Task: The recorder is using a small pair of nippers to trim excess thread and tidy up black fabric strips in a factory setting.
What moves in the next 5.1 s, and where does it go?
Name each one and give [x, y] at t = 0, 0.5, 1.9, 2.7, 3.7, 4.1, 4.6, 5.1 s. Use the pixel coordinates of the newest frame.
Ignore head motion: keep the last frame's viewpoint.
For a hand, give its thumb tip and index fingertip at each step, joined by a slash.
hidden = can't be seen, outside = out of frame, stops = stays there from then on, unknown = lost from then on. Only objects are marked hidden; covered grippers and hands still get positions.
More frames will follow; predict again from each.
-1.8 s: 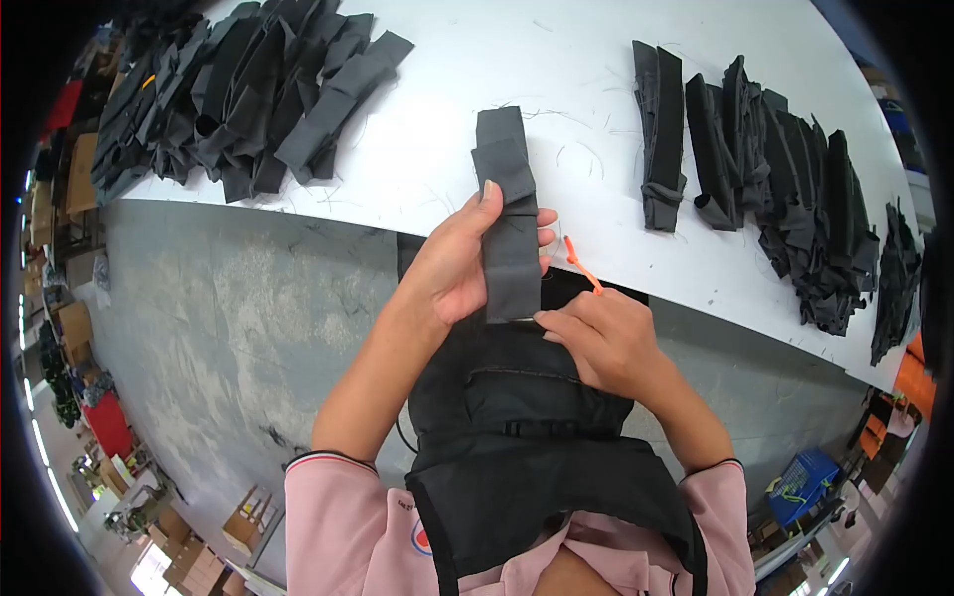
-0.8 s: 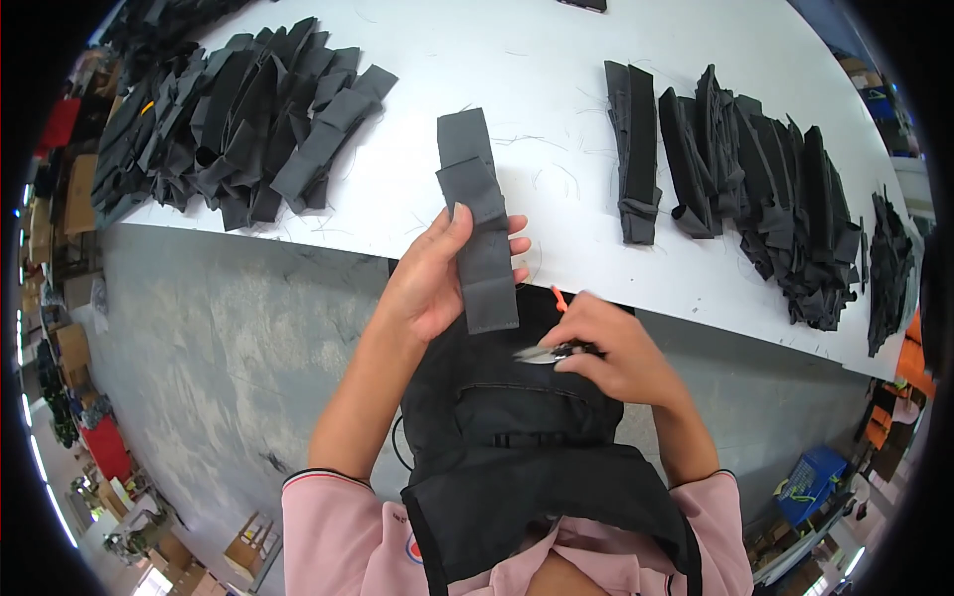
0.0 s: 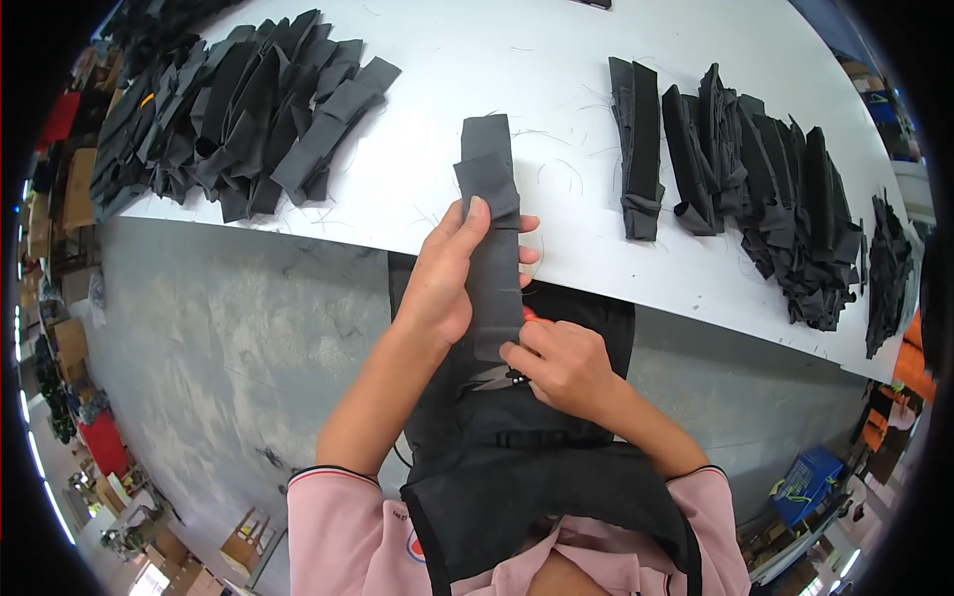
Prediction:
thread nippers with orange cord: [510, 377] [549, 319] [571, 309] [602, 211] [583, 276] [577, 282] [558, 281] [583, 306]
black fabric strip with loops: [493, 241] [493, 251] [518, 269] [536, 293] [511, 278] [509, 282] [515, 294] [493, 266]
left hand: [478, 195]/[505, 202] [481, 207]/[506, 216] [493, 239]/[519, 230] [534, 320]/[512, 285] [525, 295]/[523, 264] [525, 304]/[524, 269] [530, 341]/[528, 281] [482, 196]/[498, 199]
right hand: [525, 363]/[512, 351] [547, 331]/[550, 305] [556, 309]/[559, 268] [573, 200]/[573, 215] [576, 285]/[580, 257] [572, 291]/[575, 271] [553, 294]/[563, 268] [553, 314]/[569, 280]

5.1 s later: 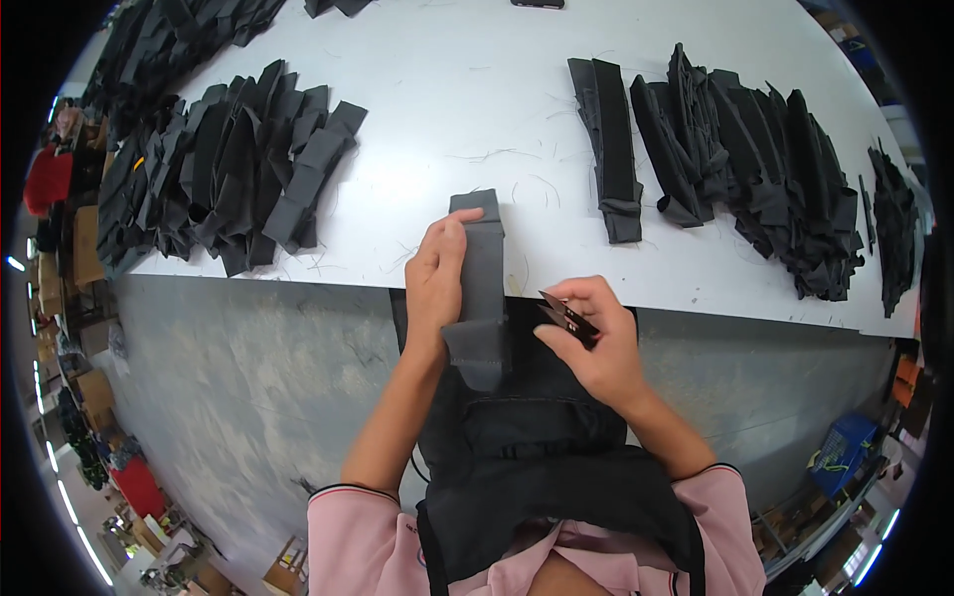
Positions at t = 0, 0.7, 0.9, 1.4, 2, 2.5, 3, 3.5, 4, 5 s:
thread nippers with orange cord: [569, 320] [563, 312] [561, 276] [559, 296] [594, 296] [576, 316] [565, 278] [564, 323] [559, 330] [559, 321]
black fabric strip with loops: [480, 291] [499, 257] [516, 271] [509, 273] [504, 286] [504, 294] [500, 302] [499, 310] [505, 314] [516, 313]
left hand: [459, 225]/[478, 224] [481, 269]/[485, 232] [528, 316]/[520, 294] [521, 297]/[510, 309] [505, 292]/[491, 313] [491, 285]/[487, 314] [487, 276]/[504, 278] [491, 276]/[503, 283] [496, 277]/[511, 281] [510, 280]/[518, 291]
right hand: [541, 331]/[552, 297] [532, 332]/[531, 312] [534, 297]/[532, 292] [556, 306]/[562, 280] [581, 302]/[591, 278] [554, 326]/[564, 279] [542, 292]/[554, 259] [555, 339]/[551, 313] [556, 345]/[544, 331] [565, 334]/[556, 321]

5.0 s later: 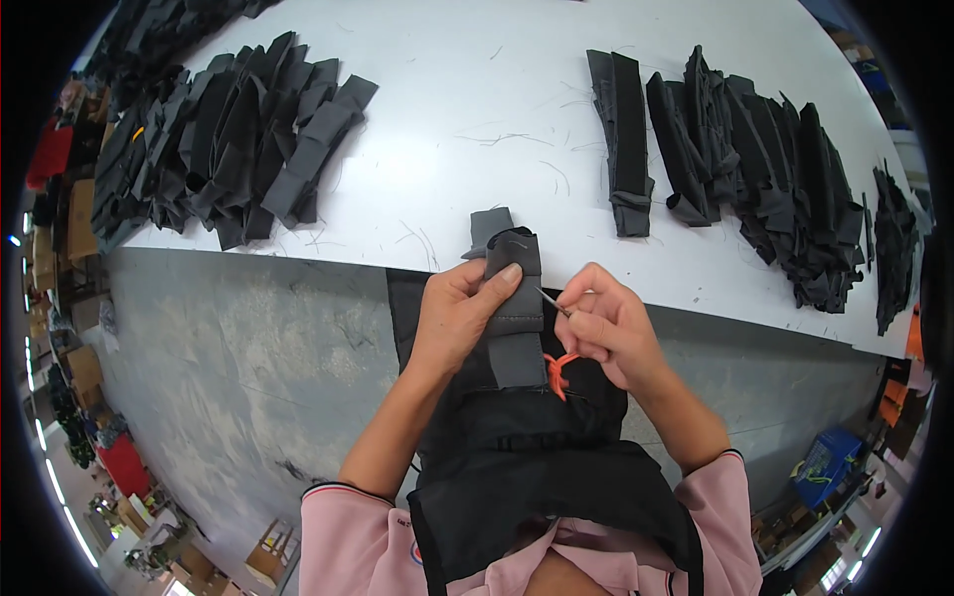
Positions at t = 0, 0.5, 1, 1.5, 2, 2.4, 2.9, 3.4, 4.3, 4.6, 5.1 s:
thread nippers with orange cord: [563, 310] [549, 333] [542, 331] [586, 282] [636, 169] [642, 172] [596, 271] [609, 226] [584, 252] [566, 269] [559, 273]
black fabric strip with loops: [516, 301] [519, 299] [519, 299] [496, 253] [282, 144] stops
black fabric strip with loops: [630, 143] [630, 143] [630, 143] [630, 143] [630, 143] [614, 141] [595, 177] [574, 193] [523, 253] [519, 264] [520, 275]
left hand: [514, 266]/[521, 278] [517, 264]/[525, 274] [517, 265]/[524, 279] [495, 282]/[505, 271] [255, 182]/[264, 141] [572, 157]/[560, 132] [605, 220]/[579, 166] [584, 267]/[560, 188] [487, 193]/[514, 233] [490, 206]/[513, 252] [498, 214]/[513, 259]
right hand: [570, 324]/[560, 310] [544, 343]/[557, 322] [540, 344]/[554, 326] [573, 290]/[581, 274] [610, 175]/[650, 147] [610, 185]/[637, 147] [569, 253]/[585, 209] [571, 237]/[576, 202] [548, 254]/[552, 229] [562, 278]/[564, 241] [561, 282]/[561, 255]

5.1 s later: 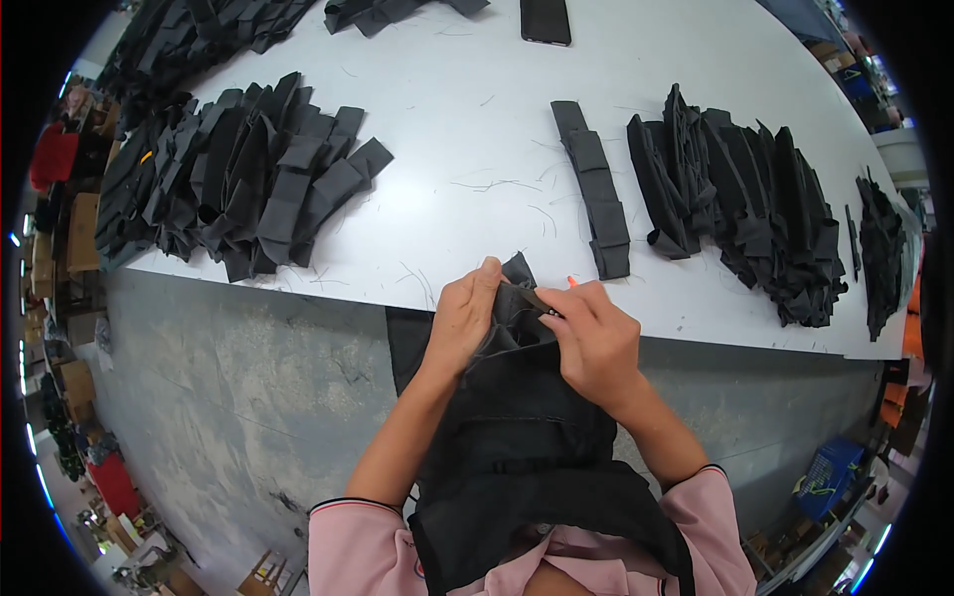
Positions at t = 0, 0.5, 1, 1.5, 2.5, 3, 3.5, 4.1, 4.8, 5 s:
thread nippers with orange cord: [547, 308] [534, 317] [523, 339] [523, 345] [559, 316] [539, 332] [565, 333] [551, 296] [515, 359] [522, 359]
black fabric strip with loops: [511, 311] [503, 337] [501, 356] [499, 362] [513, 294] [494, 276] [489, 274] [476, 270] [465, 267] [466, 268]
left hand: [491, 256]/[505, 297] [500, 265]/[508, 312] [516, 284]/[514, 334] [521, 295]/[514, 343] [520, 347]/[501, 299] [509, 322]/[471, 283] [508, 319]/[468, 279] [479, 284]/[488, 273] [434, 263]/[485, 253] [435, 264]/[486, 255]
right hand: [549, 317]/[549, 293] [561, 318]/[539, 308] [555, 331]/[528, 333] [544, 349]/[530, 342] [548, 320]/[532, 304] [553, 349]/[544, 315] [559, 345]/[558, 317] [538, 308]/[543, 280] [525, 368]/[518, 347] [527, 370]/[525, 349]

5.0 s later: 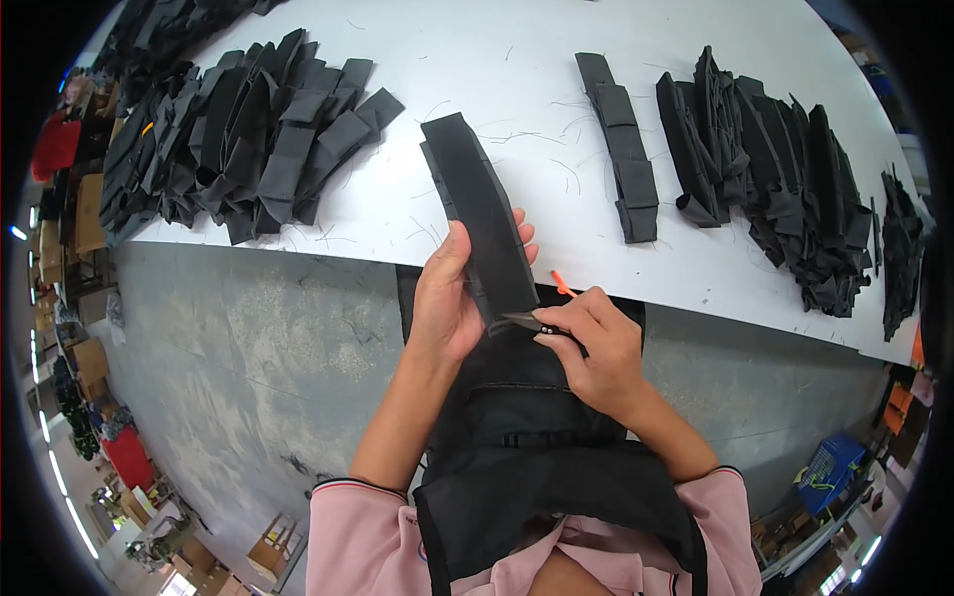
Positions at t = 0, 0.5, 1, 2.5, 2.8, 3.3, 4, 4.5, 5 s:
thread nippers with orange cord: [541, 325] [535, 326] [540, 295] [569, 304] [543, 306] [518, 320] [526, 324] [558, 288] [612, 277]
black fabric strip with loops: [481, 223] [483, 222] [496, 228] [497, 246] [491, 252] [503, 258] [506, 254] [513, 253] [505, 273]
left hand: [448, 219]/[504, 211] [452, 220]/[507, 212] [471, 233]/[521, 225] [469, 249]/[504, 244] [496, 252]/[501, 281] [502, 252]/[516, 286] [482, 242]/[520, 267] [480, 249]/[521, 247] [496, 260]/[516, 249]
right hand: [545, 338]/[544, 315] [542, 340]/[542, 314] [540, 303]/[541, 278] [557, 318]/[557, 295] [539, 313]/[540, 293] [518, 329]/[519, 304] [539, 340]/[537, 312] [529, 307]/[537, 278] [591, 281]/[607, 250]

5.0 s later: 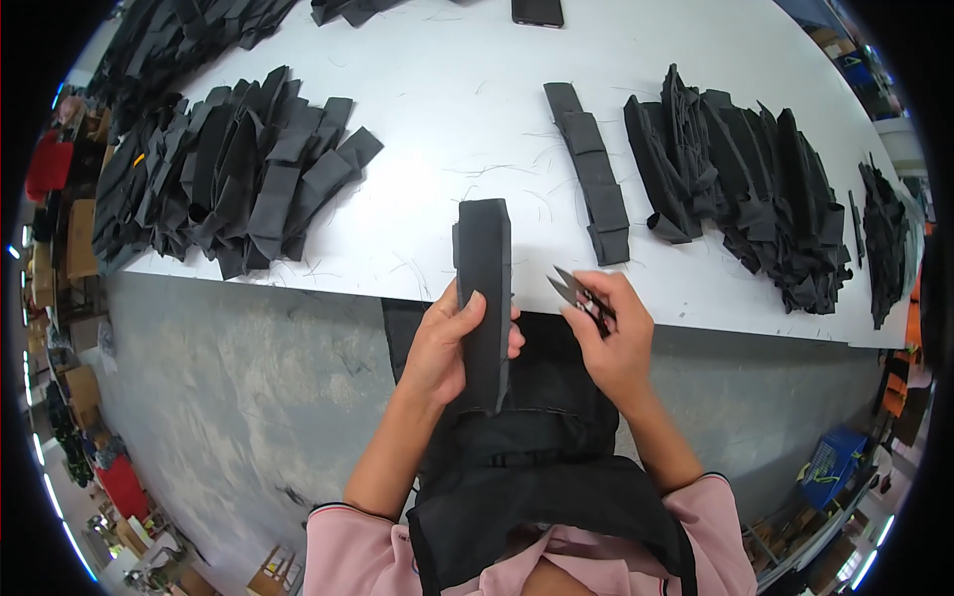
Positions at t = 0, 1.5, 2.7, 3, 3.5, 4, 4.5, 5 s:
thread nippers with orange cord: [586, 301] [577, 320] [550, 318] [562, 272] [570, 290] [556, 286] [552, 283] [594, 266]
black fabric strip with loops: [484, 302] [496, 319] [510, 326] [509, 328] [503, 353] [497, 344] [491, 331] [490, 300]
left hand: [475, 291]/[494, 279] [495, 311]/[503, 299] [520, 335]/[519, 308] [524, 341]/[527, 306] [485, 296]/[508, 266] [503, 305]/[516, 275] [506, 315]/[515, 279] [540, 293]/[520, 234]
right hand: [566, 305]/[580, 275] [561, 322]/[567, 300] [547, 321]/[551, 303] [549, 277]/[557, 262] [549, 292]/[554, 281] [545, 289]/[547, 273] [551, 293]/[552, 276] [578, 269]/[577, 249]

